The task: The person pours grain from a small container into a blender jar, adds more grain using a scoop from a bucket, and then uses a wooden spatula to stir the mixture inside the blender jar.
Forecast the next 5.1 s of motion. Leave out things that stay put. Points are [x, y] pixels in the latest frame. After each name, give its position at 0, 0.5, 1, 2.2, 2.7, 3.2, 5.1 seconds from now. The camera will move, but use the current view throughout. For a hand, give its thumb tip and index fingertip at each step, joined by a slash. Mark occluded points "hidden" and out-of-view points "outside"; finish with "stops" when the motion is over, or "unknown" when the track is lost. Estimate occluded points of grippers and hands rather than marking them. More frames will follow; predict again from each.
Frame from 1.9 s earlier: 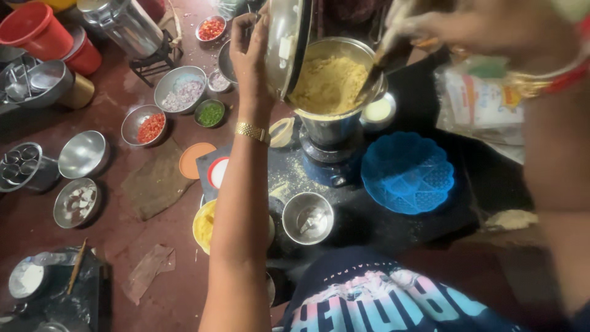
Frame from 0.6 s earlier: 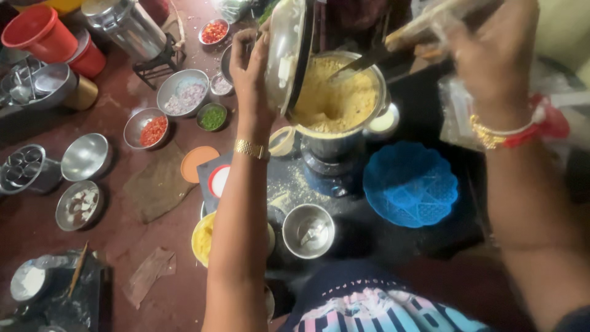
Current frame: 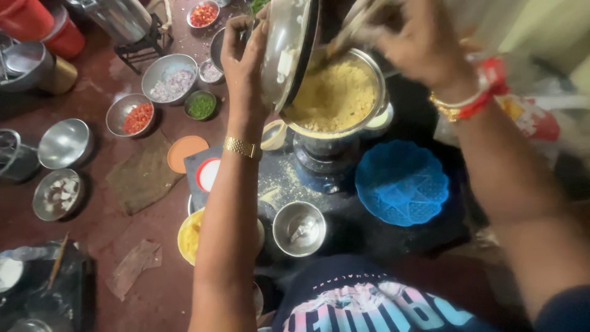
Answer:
wooden-handled spatula: [346, 35] [395, 62] [387, 48] hidden [364, 69] [394, 28] [339, 58]
left hand: [261, 31]/[257, 30] [265, 31]/[259, 26] [268, 27]/[262, 26] [252, 20]/[252, 10] [258, 18]/[256, 7] [264, 21]/[261, 14] [264, 19]/[258, 1]
right hand: [369, 19]/outside [426, 39]/[424, 28] [418, 40]/[417, 15] unknown

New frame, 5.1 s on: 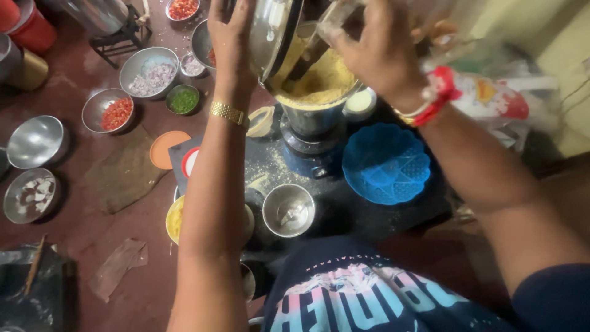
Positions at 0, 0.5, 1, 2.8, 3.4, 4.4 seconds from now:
wooden-handled spatula: [323, 37] [342, 12] [318, 27] [359, 21] [310, 18] [328, 46]
right hand: [332, 28]/[361, 9] [353, 13]/[358, 3] [331, 27]/[329, 15] [377, 12]/outside [333, 24]/[332, 18] [347, 51]/[348, 38]

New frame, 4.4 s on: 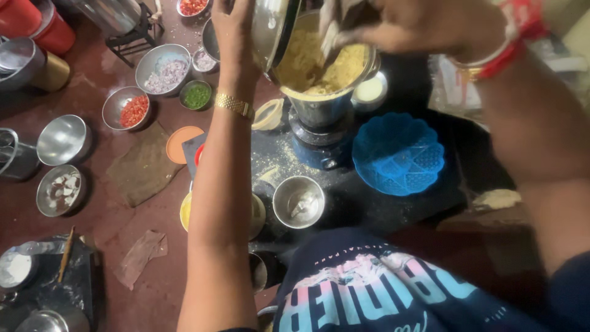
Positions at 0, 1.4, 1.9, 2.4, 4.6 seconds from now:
wooden-handled spatula: [330, 39] [312, 20] [336, 30] [365, 42] hidden
left hand: outside outside outside outside/[252, 2] outside
right hand: [350, 43]/[350, 30] [333, 15]/[332, 7] unknown

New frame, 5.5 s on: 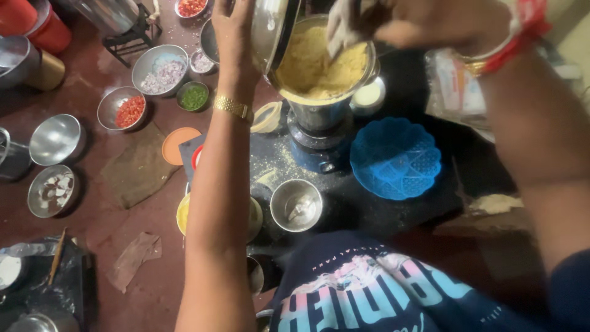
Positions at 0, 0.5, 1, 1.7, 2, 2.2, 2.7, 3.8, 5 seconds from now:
wooden-handled spatula: [341, 30] [334, 10] [366, 5] [374, 15] [332, 35] [354, 46] [365, 43] [321, 21] [378, 37]
right hand: [361, 40]/[350, 27] [347, 21]/[345, 9] [359, 1]/outside outside [340, 24]/[367, 1] [363, 30]/[370, 9] [374, 21]/[376, 10] [332, 16]/[332, 1] [404, 17]/outside

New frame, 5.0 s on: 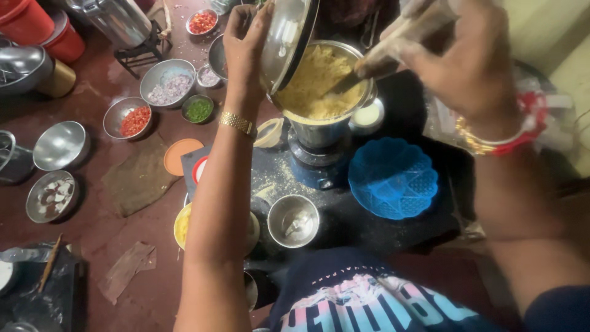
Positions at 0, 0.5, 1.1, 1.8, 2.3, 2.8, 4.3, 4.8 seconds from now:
wooden-handled spatula: [380, 57] [356, 70] [347, 35] [354, 25] [332, 44] [372, 47] [324, 34] [336, 34]
right hand: [405, 40]/[415, 22] [358, 59]/[365, 41] [350, 31]/[359, 19] [354, 29]/[358, 12] [340, 34]/[344, 21] [374, 31]/[384, 21] [338, 24]/[342, 8] [353, 36]/[351, 24]

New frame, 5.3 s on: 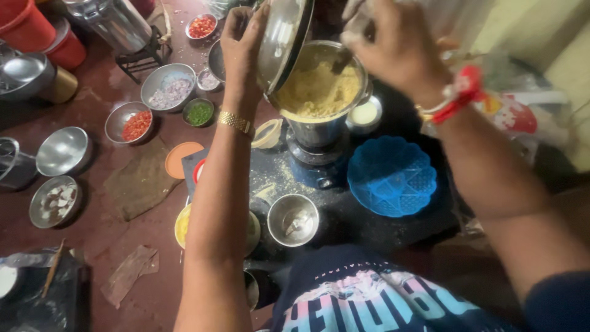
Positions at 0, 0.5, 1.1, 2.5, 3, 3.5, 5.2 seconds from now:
wooden-handled spatula: [354, 39] [378, 43] [354, 54] [353, 35] [384, 43] [360, 62] hidden
left hand: [261, 13]/[259, 16] [260, 16]/[256, 20] [259, 15]/[257, 15] [256, 7]/[255, 4] [258, 3]/[255, 6] [265, 16]/[262, 3] [268, 13]/[267, 7]
right hand: [352, 24]/[357, 14] [381, 22]/[389, 8] [355, 39]/[364, 22] [349, 29]/[355, 18] [389, 28]/[402, 24] [363, 52]/[369, 35] unknown

